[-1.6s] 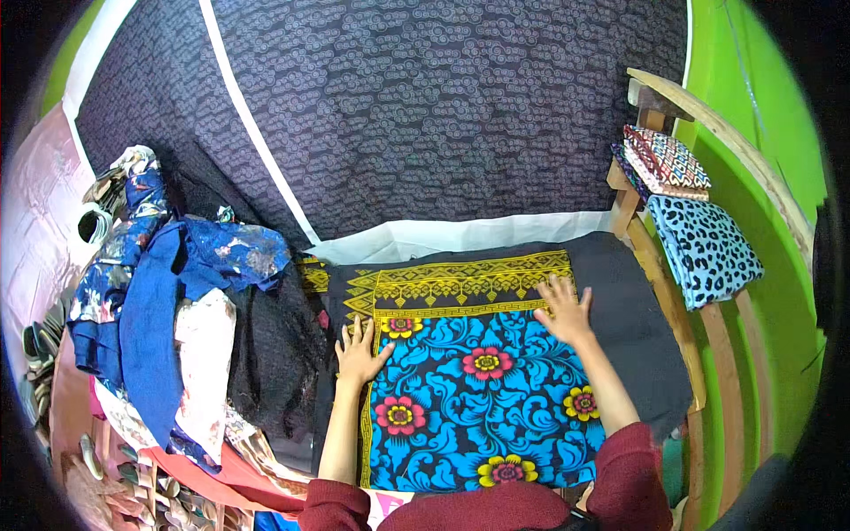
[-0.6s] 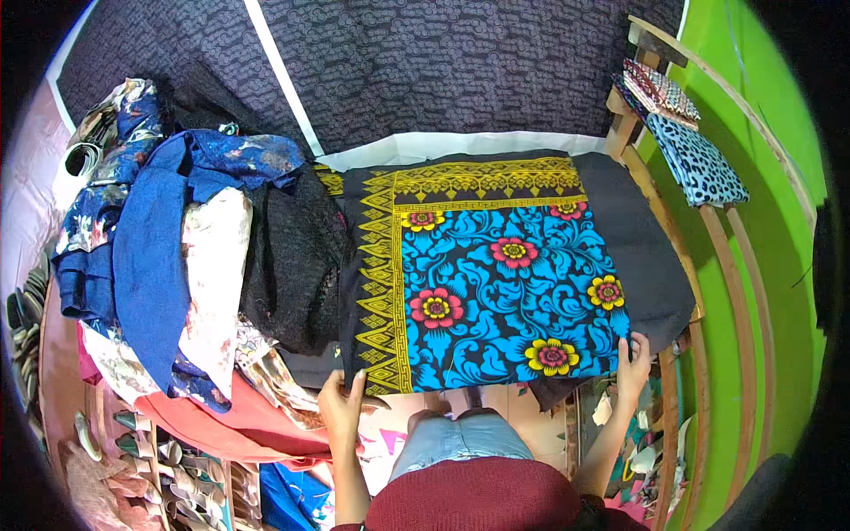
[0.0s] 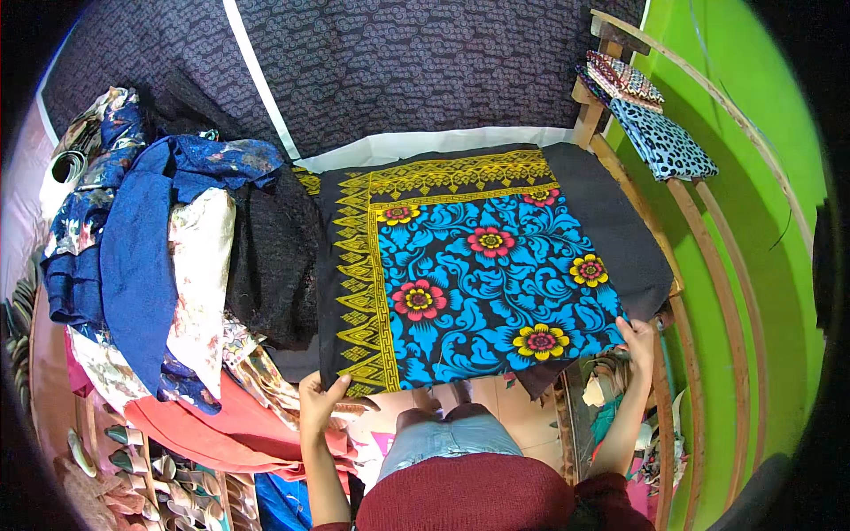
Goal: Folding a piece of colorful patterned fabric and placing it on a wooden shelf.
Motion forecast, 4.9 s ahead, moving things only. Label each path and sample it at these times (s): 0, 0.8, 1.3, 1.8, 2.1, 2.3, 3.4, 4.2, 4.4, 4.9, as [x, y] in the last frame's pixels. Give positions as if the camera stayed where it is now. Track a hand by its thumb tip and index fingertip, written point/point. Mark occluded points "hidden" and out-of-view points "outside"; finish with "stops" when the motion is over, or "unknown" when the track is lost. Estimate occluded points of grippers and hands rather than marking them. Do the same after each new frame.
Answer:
left hand: [349, 376]/[350, 376] [370, 406]/[353, 393] [362, 411]/[350, 393] [363, 411]/[357, 404] [368, 410]/[362, 403] [371, 409]/[353, 399] [419, 288]/[392, 250] [430, 268]/[408, 238] [435, 355]/[426, 323] [421, 398]/[410, 364]
right hand: [617, 321]/[624, 338] [612, 339]/[611, 338] [632, 329]/[630, 336] [613, 338]/[616, 355] [616, 343]/[615, 346] [609, 345]/[615, 345] [483, 291]/[478, 265] [570, 234]/[579, 224] [529, 299]/[540, 271] [441, 398]/[420, 362]

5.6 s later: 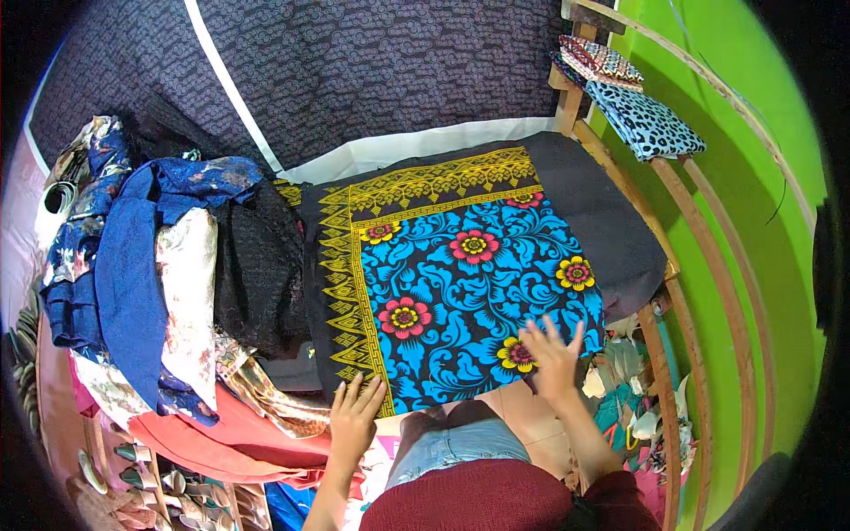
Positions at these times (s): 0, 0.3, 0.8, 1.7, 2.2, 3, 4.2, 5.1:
blue floral fabric with yellow border: [452, 276] [452, 276] [454, 277] [468, 275] [440, 253] [458, 239] [465, 249] [462, 250]
left hand: [369, 407]/[383, 384] [357, 400]/[371, 380] [348, 405]/[360, 384] [296, 310]/[296, 300] [319, 234]/[311, 241] [415, 242]/[397, 213] [496, 186]/[502, 175] [527, 168]/[522, 165]
right hand: [533, 355]/[520, 334] [582, 341]/[569, 317] [612, 328]/[595, 311] [608, 222]/[607, 215] [526, 168]/[531, 176] [427, 226]/[421, 204] [571, 245]/[579, 240] [575, 259]/[581, 265]

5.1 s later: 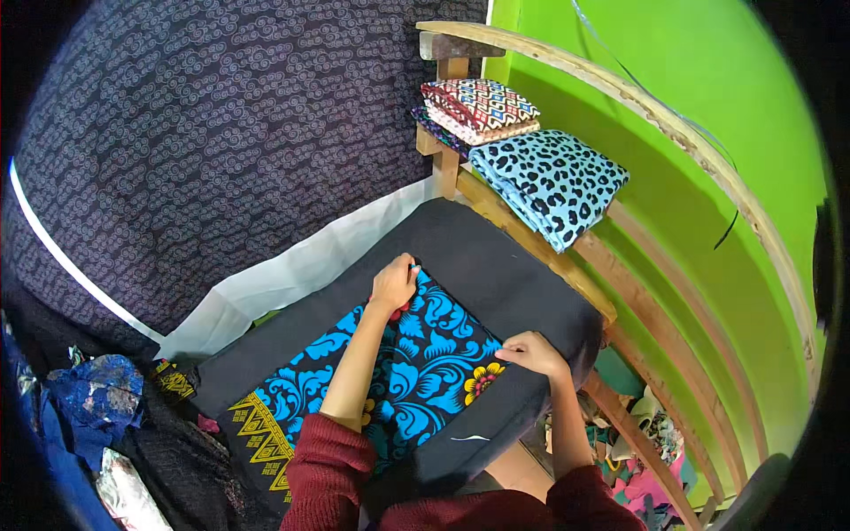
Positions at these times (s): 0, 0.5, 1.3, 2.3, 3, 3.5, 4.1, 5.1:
blue floral fabric with yellow border: [375, 385] [380, 385] [362, 394] [388, 382] [328, 314] [273, 149] [361, 399] [365, 430]
left hand: [419, 267]/[412, 263] [433, 263]/[421, 268] [329, 475]/[297, 455] [376, 337]/[399, 311] [282, 245]/[282, 224] [195, 175]/[185, 161] [309, 456]/[304, 442] [328, 487]/[338, 482]
right hand: [501, 355]/[509, 356] [505, 352]/[515, 354] [443, 378]/[434, 347] [470, 362]/[449, 330] [392, 270]/[393, 237] [361, 152]/[360, 107] [440, 364]/[411, 350] [437, 406]/[422, 390]

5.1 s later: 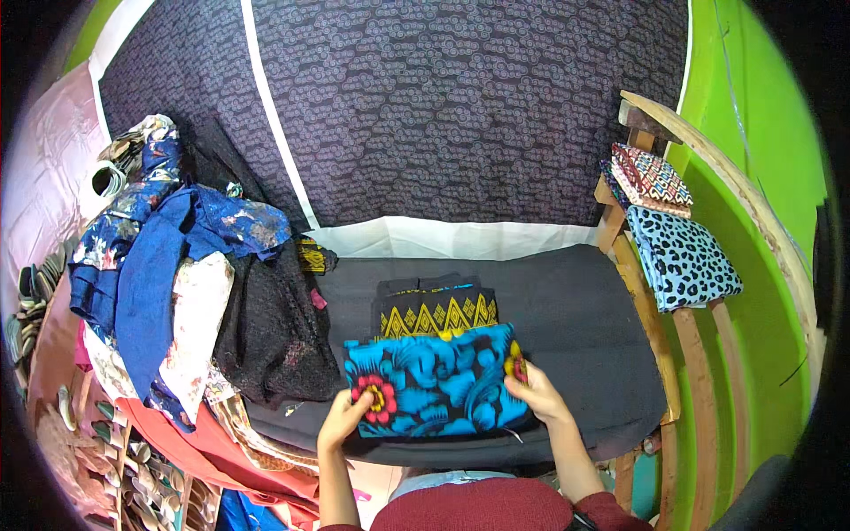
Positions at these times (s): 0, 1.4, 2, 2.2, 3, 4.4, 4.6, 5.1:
blue floral fabric with yellow border: [436, 372] [439, 331] [450, 387] [451, 390] stops
left hand: [373, 394]/[382, 398] [393, 342]/[370, 340] [389, 392]/[375, 391] [398, 385]/[375, 356] [401, 322]/[391, 316] [394, 327]/[389, 336] [385, 327]/[383, 322] [412, 361]/[393, 341]
right hand: [503, 385]/[499, 370] [482, 329]/[502, 319] [505, 386]/[525, 362] [493, 381]/[510, 350] [444, 343]/[449, 323] [502, 326]/[506, 332] [505, 324]/[507, 328] [474, 358]/[480, 338]

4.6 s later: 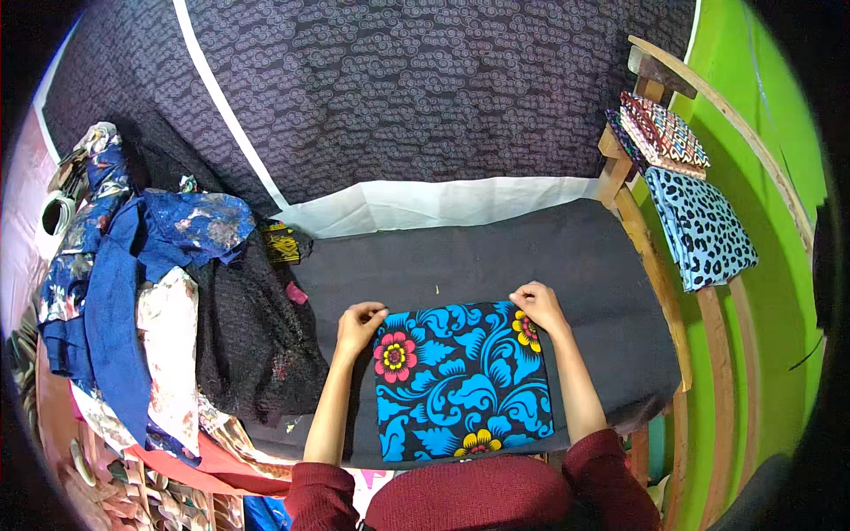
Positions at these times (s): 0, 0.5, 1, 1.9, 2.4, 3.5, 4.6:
blue floral fabric with yellow border: [461, 381] [462, 382] [460, 376] [463, 365] [475, 367] [463, 355] [461, 365]
left hand: [380, 314]/[377, 307] [415, 351]/[391, 329] [403, 363]/[380, 340] [407, 373]/[402, 354] [385, 389]/[420, 353] [391, 357]/[389, 357] [391, 349]/[380, 362]
right hand: [511, 298]/[513, 301] [483, 340]/[486, 316] [511, 342]/[526, 318] [521, 353]/[513, 335] [551, 351]/[522, 333] [524, 342]/[537, 347] [528, 325]/[537, 334]

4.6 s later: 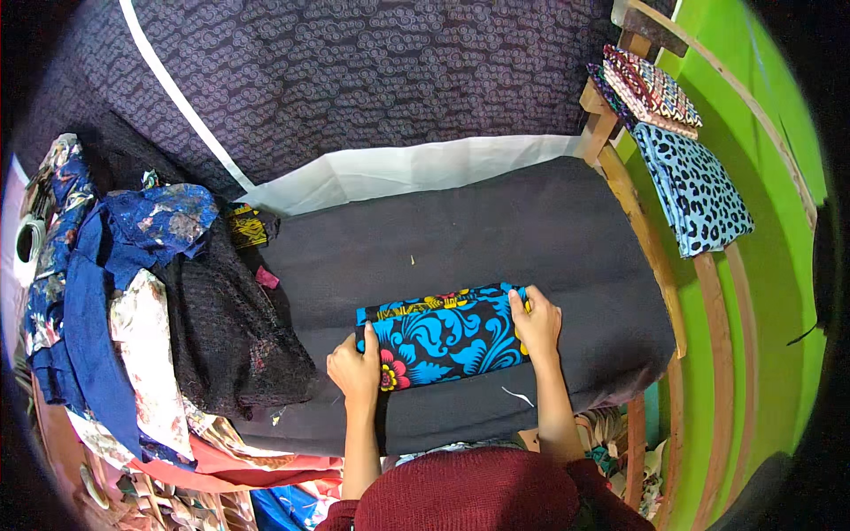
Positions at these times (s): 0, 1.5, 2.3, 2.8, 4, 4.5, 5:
blue floral fabric with yellow border: [444, 339] [448, 337] [439, 301] [453, 341] [454, 340] [455, 336] [459, 330]
left hand: [368, 328]/[359, 342] [398, 388]/[404, 340] [331, 289]/[345, 298] [391, 328]/[363, 308] [375, 348]/[341, 329] [380, 349]/[355, 333] [375, 318]/[367, 313]
right hand: [512, 292]/[523, 300] [496, 367]/[490, 313] [528, 261]/[540, 240] [520, 301]/[527, 279] [540, 320]/[549, 297] [524, 312]/[529, 297] [533, 336]/[557, 299]

